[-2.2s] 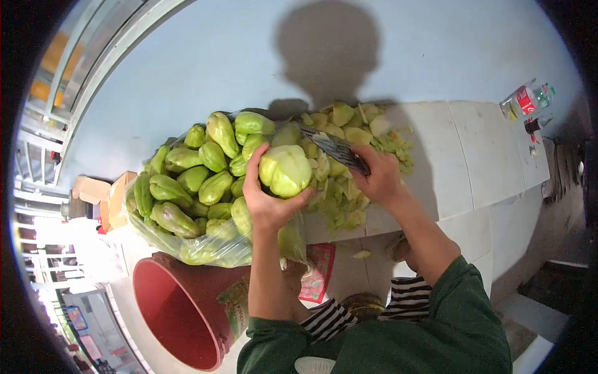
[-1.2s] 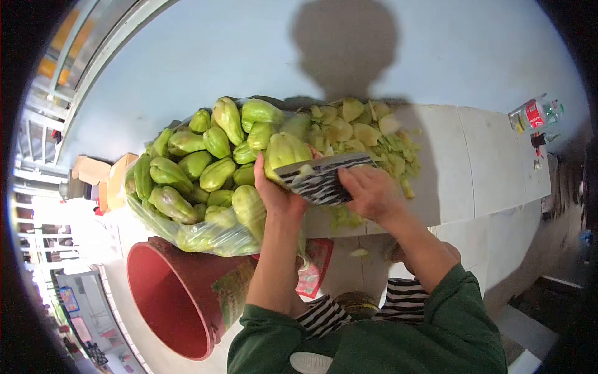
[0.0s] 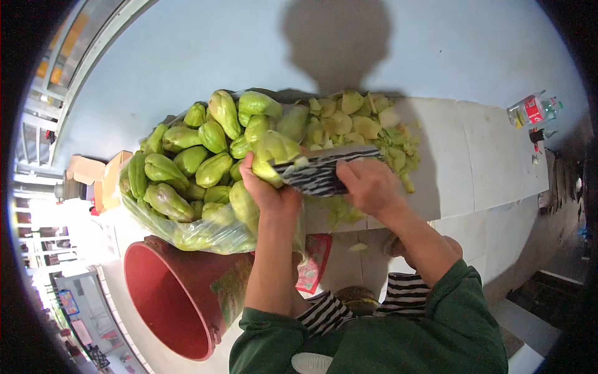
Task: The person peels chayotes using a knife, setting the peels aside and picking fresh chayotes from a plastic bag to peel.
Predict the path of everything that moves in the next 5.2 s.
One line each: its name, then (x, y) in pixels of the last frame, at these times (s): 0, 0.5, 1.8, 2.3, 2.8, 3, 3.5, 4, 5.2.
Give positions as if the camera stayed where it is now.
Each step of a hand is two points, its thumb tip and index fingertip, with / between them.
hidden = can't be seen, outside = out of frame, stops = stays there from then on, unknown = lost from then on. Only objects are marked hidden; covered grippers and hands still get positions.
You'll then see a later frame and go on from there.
partly peeled chayote: (277, 157) (279, 156) (295, 162) (294, 158) (284, 149) (294, 147) (290, 148) (295, 147) (284, 148)
cleaver with striped blade: (322, 172) (328, 170) (327, 164) (344, 135) (318, 172) (315, 174) (323, 167) (322, 174) (317, 176)
left hand: (246, 155)/(272, 138) (252, 151)/(276, 133) (265, 153)/(294, 138) (263, 147)/(302, 131) (256, 148)/(285, 133) (266, 150)/(294, 136) (264, 149)/(285, 131) (269, 152)/(295, 135) (259, 155)/(284, 133)
right hand: (343, 180)/(342, 167) (344, 180)/(346, 170) (349, 181)/(349, 165) (369, 155)/(372, 148) (343, 186)/(343, 168) (340, 190)/(338, 165) (351, 185)/(349, 164) (348, 190)/(353, 173) (338, 189)/(338, 170)

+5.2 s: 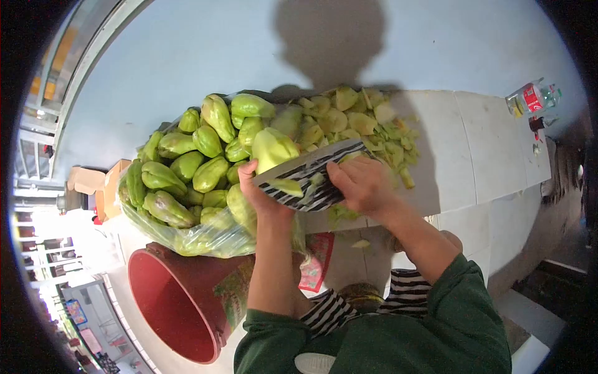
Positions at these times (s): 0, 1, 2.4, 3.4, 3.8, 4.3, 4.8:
partly peeled chayote: (276, 151) (273, 163) (269, 154) (283, 155) (281, 159) stops
cleaver with striped blade: (310, 178) (316, 165) (335, 147) (321, 163) (317, 162) (321, 163) (324, 150)
left hand: (250, 159)/(275, 135) (251, 154)/(272, 137) (238, 147)/(268, 131) (256, 148)/(283, 136) (256, 148)/(278, 137) (257, 149)/(280, 135) (251, 158)/(277, 137)
right hand: (332, 190)/(331, 170) (343, 184)/(342, 164) (340, 167)/(345, 155) (344, 171)/(342, 158) (339, 171)/(339, 162) (344, 177)/(343, 165) (351, 172)/(351, 154)

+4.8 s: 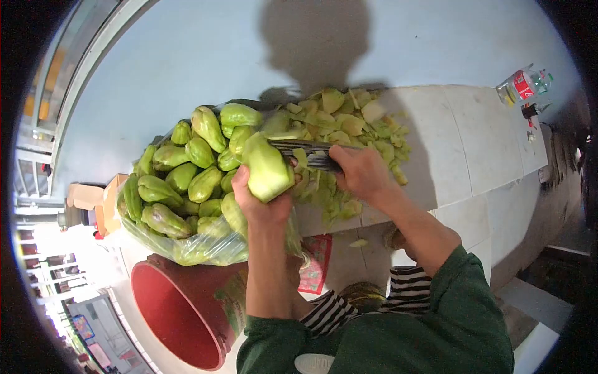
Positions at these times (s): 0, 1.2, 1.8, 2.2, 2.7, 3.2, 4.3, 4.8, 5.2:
partly peeled chayote: (267, 167) (273, 166) (265, 161) (267, 162) (262, 162) (262, 168) (286, 174) (256, 166) (267, 160)
cleaver with striped blade: (310, 154) (314, 136) (293, 186) (292, 186) (292, 181) (301, 175) (315, 142) (304, 180) (296, 185)
left hand: (238, 168)/(262, 145) (251, 173)/(275, 139) (236, 165)/(268, 146) (238, 168)/(270, 149) (234, 170)/(260, 146) (239, 170)/(263, 144) (263, 183)/(287, 144) (225, 167)/(256, 144) (239, 165)/(270, 145)
right hand: (339, 174)/(337, 157) (336, 153)/(340, 147) (322, 190)/(315, 177) (323, 190)/(313, 176) (322, 182)/(318, 172) (328, 184)/(327, 172) (337, 159)/(337, 144) (329, 189)/(323, 172) (322, 188)/(315, 176)

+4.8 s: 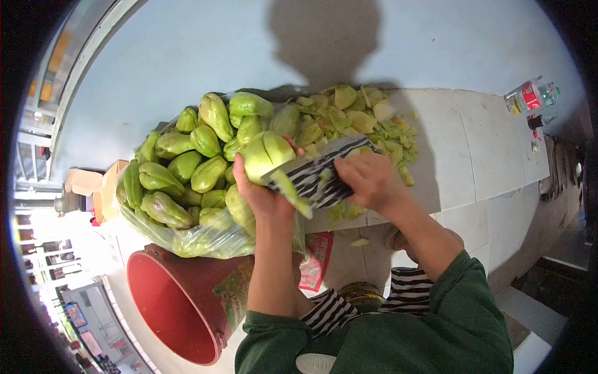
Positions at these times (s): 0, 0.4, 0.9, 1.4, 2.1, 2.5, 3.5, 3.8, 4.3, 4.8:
partly peeled chayote: (268, 157) (281, 152) (268, 160) (281, 160) (284, 157) (282, 149) (278, 155) (286, 161) (285, 157) (279, 145)
cleaver with striped blade: (318, 175) (309, 179) (323, 160) (314, 165) (341, 119) (306, 182) (319, 158) (323, 143) (330, 135) (314, 170)
left hand: (236, 156)/(269, 135) (251, 155)/(285, 136) (238, 161)/(264, 131) (253, 164)/(282, 133) (257, 161)/(281, 126) (260, 153)/(285, 131) (254, 159)/(274, 129) (262, 161)/(281, 135) (258, 161)/(284, 127) (253, 147)/(280, 129)
right hand: (343, 186)/(338, 167) (336, 184)/(330, 171) (346, 175)/(346, 161) (344, 180)/(344, 164) (352, 143)/(358, 132) (336, 187)/(331, 170) (344, 173)/(348, 160) (354, 163)/(347, 145) (349, 156)/(353, 143) (339, 185)/(335, 161)

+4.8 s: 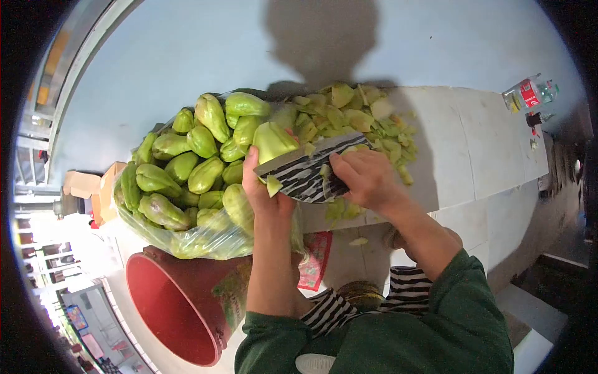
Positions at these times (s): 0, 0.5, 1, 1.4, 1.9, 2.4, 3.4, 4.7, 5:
partly peeled chayote: (275, 145) (278, 158) (278, 158) (282, 158) (288, 161) (271, 151) stops
cleaver with striped blade: (310, 170) (323, 150) (320, 154) (322, 151) (322, 132) (310, 171) (318, 159) (303, 182) (302, 183)
left hand: (248, 148)/(276, 129) (250, 151)/(269, 131) (253, 153)/(269, 134) (261, 153)/(275, 131) (266, 160)/(282, 133) (242, 150)/(268, 133) (243, 152)/(266, 132) (243, 150)/(275, 137) (244, 154)/(276, 142)
right hand: (336, 185)/(332, 160) (345, 167)/(344, 145) (345, 171)/(347, 155) (344, 169)/(346, 152) (349, 149)/(350, 140) (335, 184)/(334, 163) (340, 177)/(340, 162) (333, 186)/(325, 173) (332, 189)/(323, 176)

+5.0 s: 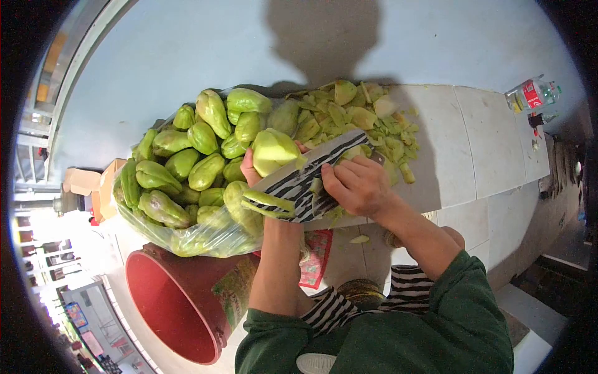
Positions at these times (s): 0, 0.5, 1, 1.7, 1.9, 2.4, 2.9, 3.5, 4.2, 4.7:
partly peeled chayote: (277, 151) (275, 150) (274, 149) (271, 154) (273, 148) (272, 154) (280, 156) (286, 158) (262, 153) (274, 150)
cleaver with striped blade: (305, 180) (305, 175) (311, 174) (319, 166) (311, 174) (322, 164) (313, 161) (325, 131) (311, 181) (310, 177)
left hand: (246, 151)/(279, 138) (245, 155)/(271, 139) (246, 152)/(270, 134) (241, 153)/(267, 132) (244, 153)/(270, 133) (239, 154)/(266, 133) (247, 157)/(272, 135) (250, 156)/(287, 129) (222, 157)/(270, 137) (244, 144)/(275, 131)
right hand: (335, 187)/(326, 173) (332, 182)/(326, 167) (338, 191)/(334, 168) (340, 186)/(341, 167) (336, 195)/(335, 170) (341, 182)/(342, 165) (339, 178)/(341, 163) (351, 150)/(352, 139) (337, 194)/(331, 168) (342, 187)/(332, 165)

